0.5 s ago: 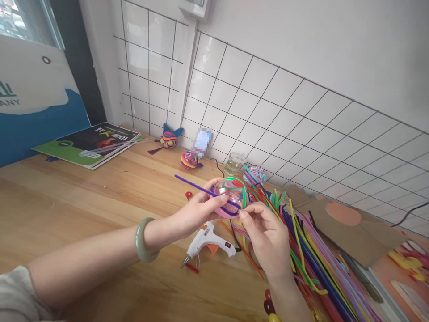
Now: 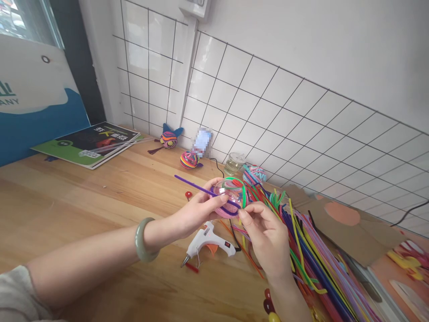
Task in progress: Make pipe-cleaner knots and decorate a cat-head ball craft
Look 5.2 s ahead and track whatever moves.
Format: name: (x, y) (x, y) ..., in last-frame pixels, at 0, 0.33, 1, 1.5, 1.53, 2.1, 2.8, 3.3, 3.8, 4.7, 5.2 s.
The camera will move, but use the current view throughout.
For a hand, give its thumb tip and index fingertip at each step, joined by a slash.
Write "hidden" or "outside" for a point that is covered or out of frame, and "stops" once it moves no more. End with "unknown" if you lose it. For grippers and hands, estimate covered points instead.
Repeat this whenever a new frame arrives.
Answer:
clear plastic ball wrapped with pipe cleaners: (231, 196) (230, 196) (230, 196) (230, 196) (230, 196) (226, 199) (227, 199) (225, 198) (215, 184) (229, 196) (234, 197)
purple pipe cleaner: (208, 192) (209, 192) (210, 193) (210, 193) (210, 192) (209, 193) (208, 194) (208, 192) (198, 179) (207, 196) (209, 196)
left hand: (227, 194)/(227, 178) (228, 195)/(227, 179) (229, 196)/(228, 181) (230, 195)/(227, 180) (229, 195)/(226, 180) (227, 194)/(227, 187) (227, 195)/(225, 184) (226, 193)/(226, 189) (214, 179)/(214, 174) (230, 201)/(223, 182) (233, 202)/(226, 184)
right hand: (242, 211)/(243, 217) (241, 211)/(243, 217) (242, 211)/(243, 218) (241, 211)/(243, 218) (241, 211)/(243, 218) (240, 207)/(238, 211) (238, 207)/(239, 212) (241, 205)/(238, 209) (243, 205)/(239, 202) (236, 206)/(244, 189) (242, 206)/(247, 188)

